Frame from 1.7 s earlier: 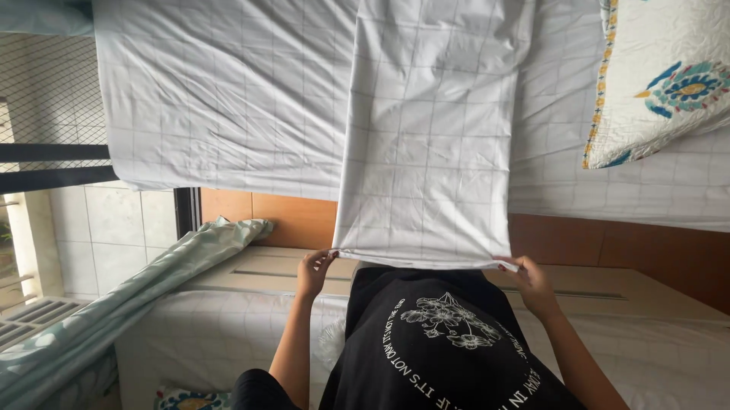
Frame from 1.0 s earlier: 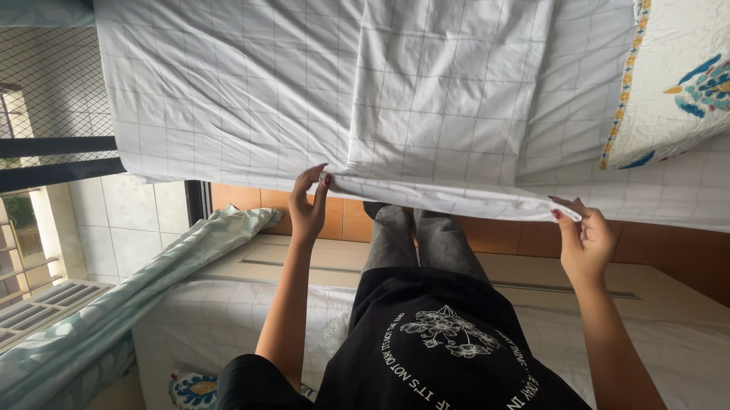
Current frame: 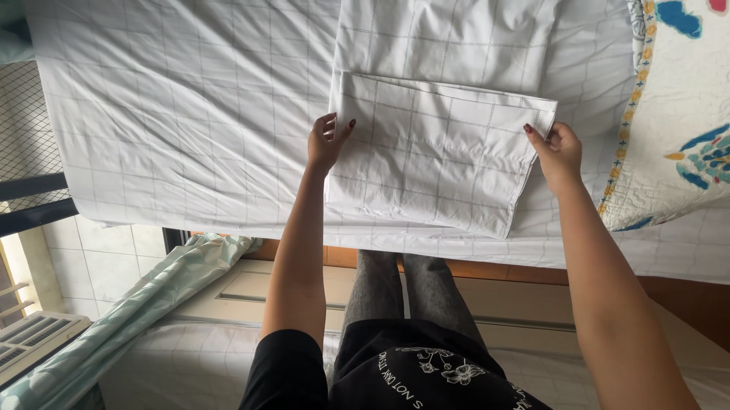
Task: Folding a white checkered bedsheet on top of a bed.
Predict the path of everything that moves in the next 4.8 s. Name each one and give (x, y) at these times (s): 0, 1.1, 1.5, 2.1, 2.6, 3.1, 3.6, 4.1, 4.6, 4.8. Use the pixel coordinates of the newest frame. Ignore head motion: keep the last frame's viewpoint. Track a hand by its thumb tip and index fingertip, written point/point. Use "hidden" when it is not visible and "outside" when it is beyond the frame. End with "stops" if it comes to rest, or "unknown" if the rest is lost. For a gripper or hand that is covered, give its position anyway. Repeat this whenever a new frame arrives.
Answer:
white checkered bedsheet: (439, 114) (438, 120) (433, 130) (432, 152) (430, 158) (426, 160) (424, 158) (423, 154) (425, 144) (426, 142)
left hand: (352, 125)/(333, 114) (339, 167)/(333, 173) (329, 192)/(322, 188) (322, 214)/(322, 218) (325, 220)/(320, 217) (316, 219)/(316, 217) (317, 214)/(311, 209) (337, 143)/(318, 129) (327, 126)/(323, 124) (323, 122)/(321, 122)
right hand: (532, 125)/(539, 126) (517, 155)/(519, 163) (507, 205)/(511, 200) (515, 224)/(516, 223) (499, 242)/(504, 235) (489, 250)/(489, 249) (516, 222)/(522, 222) (490, 171)/(509, 142) (508, 150)/(509, 145) (521, 131)/(520, 126)

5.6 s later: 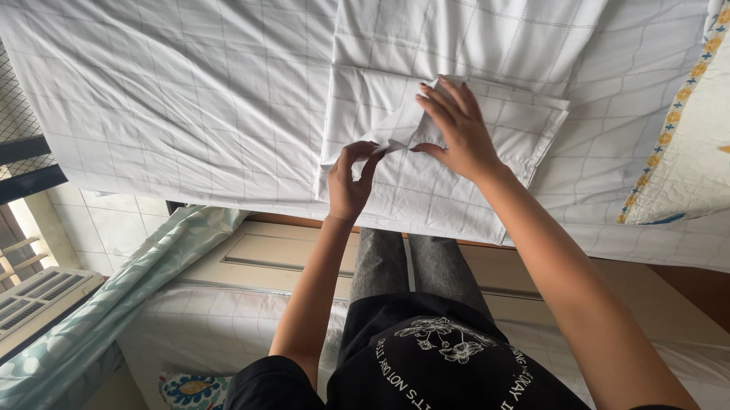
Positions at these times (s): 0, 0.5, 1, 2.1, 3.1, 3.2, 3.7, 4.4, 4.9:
white checkered bedsheet: (451, 114) (439, 107) (433, 102) (434, 122) (440, 135) (438, 130) (434, 124) (429, 124) (430, 131)
left hand: (376, 155)/(368, 147) (327, 100)/(320, 89) (337, 86)/(333, 92) (342, 143)/(346, 141) (316, 167)/(317, 152) (320, 152)/(321, 139) (330, 112)/(335, 105) stops
right hand: (417, 147)/(421, 97) (386, 116)/(390, 109) (369, 113)/(365, 91) (507, 152)/(514, 149) (564, 162)/(584, 137) (571, 150)/(571, 132) (496, 150)/(524, 139) (481, 151)/(512, 130) (511, 137)/(563, 105)

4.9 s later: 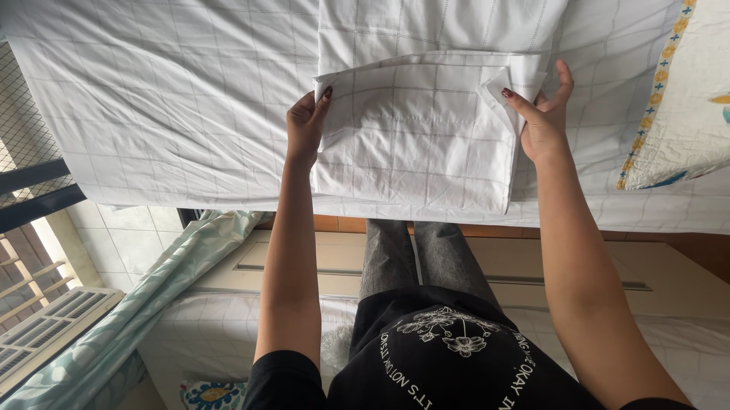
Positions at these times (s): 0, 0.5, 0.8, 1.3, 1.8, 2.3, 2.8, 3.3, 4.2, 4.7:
white checkered bedsheet: (427, 102) (431, 105) (432, 99) (424, 91) (428, 99) (429, 103) (435, 106) (437, 118) (420, 127) (353, 139)
left hand: (327, 96)/(333, 92) (309, 113)/(315, 108) (299, 132)/(301, 123) (314, 64)/(308, 39) (321, 139)/(301, 128) (325, 163)/(321, 167) (333, 164)/(334, 165) (332, 210)/(332, 211) (330, 196)/(312, 167) (318, 220)/(315, 177)
right hand: (506, 99)/(556, 63) (536, 94)/(545, 78) (565, 102)/(566, 89) (538, 68)/(540, 50) (496, 147)/(517, 127) (506, 161)/(510, 180) (503, 176)/(503, 185) (504, 220)/(504, 216) (369, 149)/(360, 127) (329, 124)/(316, 138)

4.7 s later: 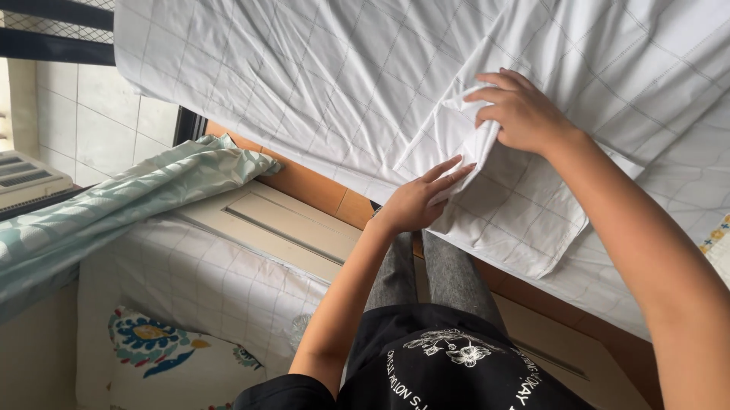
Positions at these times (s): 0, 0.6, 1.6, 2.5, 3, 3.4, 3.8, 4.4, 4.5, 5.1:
white checkered bedsheet: (530, 148) (512, 123) (488, 121) (498, 128) (535, 152) (538, 156) (531, 155) (574, 153) (582, 145) outside
left hand: (442, 204)/(471, 165) (443, 109)/(441, 101) (365, 153)/(365, 155) (375, 165)/(378, 167) (408, 181)/(404, 183) (418, 176)/(416, 173) (413, 172)/(410, 171) (415, 170)/(415, 167) (420, 168)/(409, 152) outside
right hand: (502, 121)/(483, 128) (483, 108)/(479, 99) (443, 81)/(444, 56) (533, 122)/(551, 105) (533, 250)/(546, 247) (545, 245)/(566, 240) (541, 243)/(562, 236) (626, 271)/(620, 269) (644, 265)/(639, 258) outside

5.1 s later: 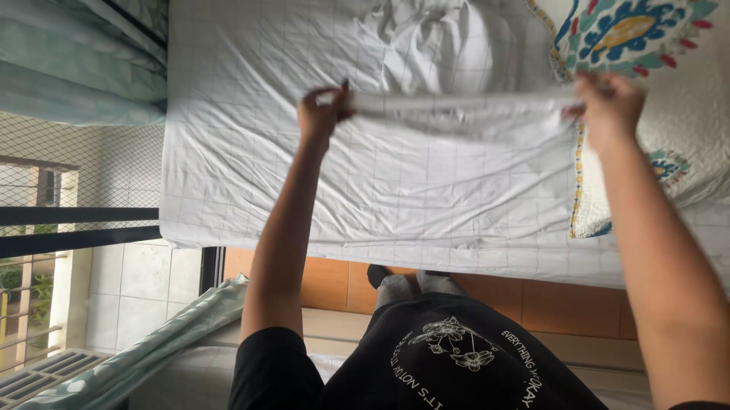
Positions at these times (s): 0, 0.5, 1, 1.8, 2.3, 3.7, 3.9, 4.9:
white checkered bedsheet: (451, 91) (468, 7) (443, 187) (445, 197) (445, 192) (442, 197) (444, 201) (445, 207)
left hand: (343, 85)/(336, 86) (307, 36)/(289, 16) (360, 264)/(353, 253) (368, 232)/(357, 236) (370, 210)/(366, 214) (366, 255)/(364, 252) (368, 253)/(364, 251) (364, 264)/(360, 269)
right hand: (582, 78)/(585, 74) (668, 17)/outside (520, 269)/(520, 261) (508, 225)/(525, 226) (498, 199)/(504, 199) (510, 234)/(513, 231) (510, 233)/(514, 227) (509, 281)/(507, 283)

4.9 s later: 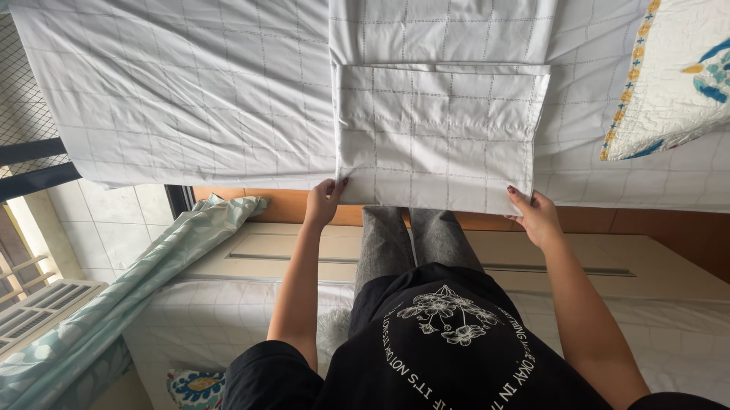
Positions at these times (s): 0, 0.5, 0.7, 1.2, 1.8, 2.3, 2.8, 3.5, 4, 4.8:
white checkered bedsheet: (439, 105) (437, 66) outside outside (449, 97) (445, 90) (441, 91) (437, 77) (437, 77) (443, 64)
left hand: (345, 184)/(340, 189) (331, 160)/(336, 162) (284, 0)/(295, 3) outside (343, 192)/(346, 189) (332, 173)/(330, 164) (344, 104)/(340, 111) (384, 153)/(372, 127) (425, 114)/(421, 82) (353, 71)/(333, 70)
right hand: (513, 192)/(510, 193) (532, 172)/(540, 146) outside outside (539, 188)/(536, 177) (544, 157)/(548, 153) (537, 81)/(543, 89) (454, 141)/(466, 114) (424, 113)/(431, 81) (526, 56)/(545, 46)

